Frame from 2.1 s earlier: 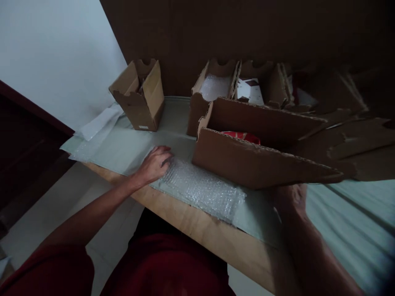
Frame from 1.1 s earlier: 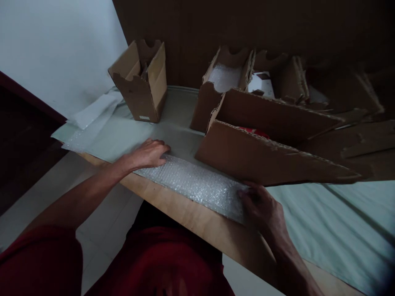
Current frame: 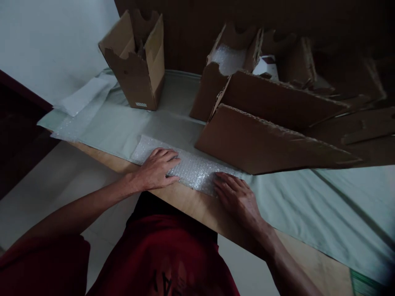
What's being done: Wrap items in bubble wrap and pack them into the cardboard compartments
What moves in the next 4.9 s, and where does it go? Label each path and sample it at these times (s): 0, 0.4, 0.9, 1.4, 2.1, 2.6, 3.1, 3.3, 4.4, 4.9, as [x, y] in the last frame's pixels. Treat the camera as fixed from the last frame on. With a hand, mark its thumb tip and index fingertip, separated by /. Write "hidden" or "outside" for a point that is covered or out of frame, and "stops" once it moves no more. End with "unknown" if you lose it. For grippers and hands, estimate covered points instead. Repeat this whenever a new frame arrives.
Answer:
long bubble wrap sheet: [190, 170] [187, 171] [194, 182] [201, 187] [198, 183] [196, 181] [195, 182] [195, 183] [201, 191] [195, 191]
left hand: [177, 177]/[180, 163] [170, 162]/[174, 161] [163, 140]/[167, 140] [177, 157]/[184, 149] [191, 186]/[197, 167] [171, 179]/[171, 159] [171, 191]/[175, 168] [161, 200]/[169, 174] [146, 180]/[149, 180] [151, 166]/[145, 166]
right hand: [218, 185]/[212, 182] [230, 179]/[224, 180] [252, 176]/[250, 169] [250, 185]/[253, 179] [217, 185]/[221, 170] [235, 196]/[241, 181] [224, 207]/[230, 188] [221, 231]/[231, 202] [264, 233]/[254, 228] [251, 222]/[245, 221]

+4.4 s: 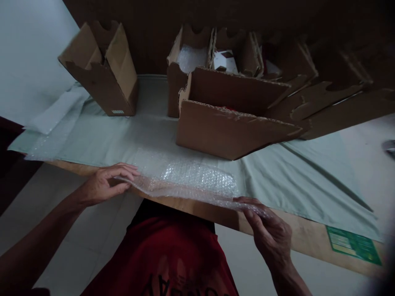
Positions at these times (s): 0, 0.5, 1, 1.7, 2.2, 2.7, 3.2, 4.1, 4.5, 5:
long bubble wrap sheet: [184, 183] [181, 185] [175, 183] [174, 182] [175, 183] [175, 184] [163, 164] [153, 152] [147, 140] [149, 139]
left hand: [130, 183]/[134, 183] [134, 168]/[129, 170] [131, 175]/[129, 158] [129, 174]/[130, 157] [125, 176]/[126, 159] [124, 178]/[128, 165] [134, 119]/[139, 107] [153, 177]/[159, 169] [150, 158]/[144, 143] [150, 160]/[149, 144]
right hand: [243, 209]/[236, 207] [235, 202]/[231, 203] [226, 198]/[226, 204] [226, 191]/[230, 195] [226, 189]/[232, 183] [223, 188]/[226, 188] [188, 193]/[192, 178] [174, 173]/[169, 164] [153, 143]/[155, 135] [158, 157]/[154, 140]

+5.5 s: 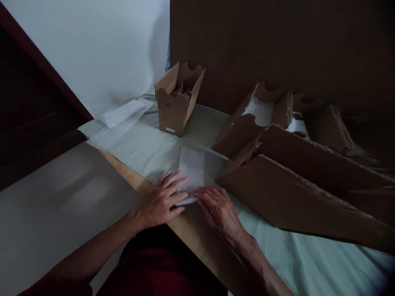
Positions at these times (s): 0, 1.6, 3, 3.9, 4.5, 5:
long bubble wrap sheet: [191, 174] [190, 174] outside [317, 195] [327, 202] [308, 207]
cardboard box with red snack packets: [299, 183] [299, 183] [298, 192] [303, 193] [284, 189] [252, 186]
left hand: [182, 203]/[188, 196] [176, 181]/[173, 170] [299, 201]/[312, 204] [288, 201]/[307, 202] [262, 189]/[244, 158] [219, 193]/[202, 175]
right hand: [200, 199]/[191, 197] [194, 187]/[188, 180] outside [326, 195]/[332, 201] [330, 240]/[326, 221] [312, 243]/[294, 234]

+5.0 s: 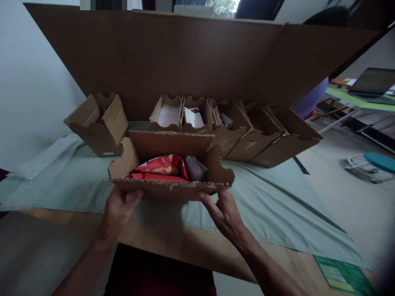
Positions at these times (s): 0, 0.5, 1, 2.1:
long bubble wrap sheet: [196, 169] [182, 172] [129, 149] [139, 114]
cardboard box with red snack packets: [171, 171] [158, 177] [114, 169] [135, 125]
left hand: [144, 188]/[137, 180] [128, 204]/[126, 198] [120, 219]/[95, 202] [154, 165]/[142, 144]
right hand: [201, 190]/[202, 190] [192, 199]/[193, 191] [147, 154]/[148, 138] [149, 183]/[144, 171]

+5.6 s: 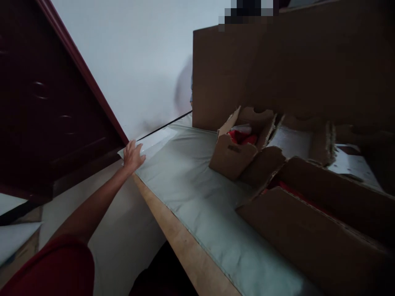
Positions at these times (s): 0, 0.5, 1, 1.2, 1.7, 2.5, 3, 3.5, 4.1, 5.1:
short bubble wrap sheet: [148, 146] [147, 142] [167, 187] [196, 212] [201, 215] [238, 268] [234, 277] [233, 276] [230, 295] [239, 269]
left hand: [143, 154]/[144, 147] [141, 152]/[143, 147] [199, 202]/[196, 201] [257, 293]/[250, 261] [185, 217]/[193, 210] [226, 238]/[227, 239] [206, 219]/[213, 204] [211, 287]/[227, 268] [187, 270]/[201, 278] [201, 230]/[209, 215]

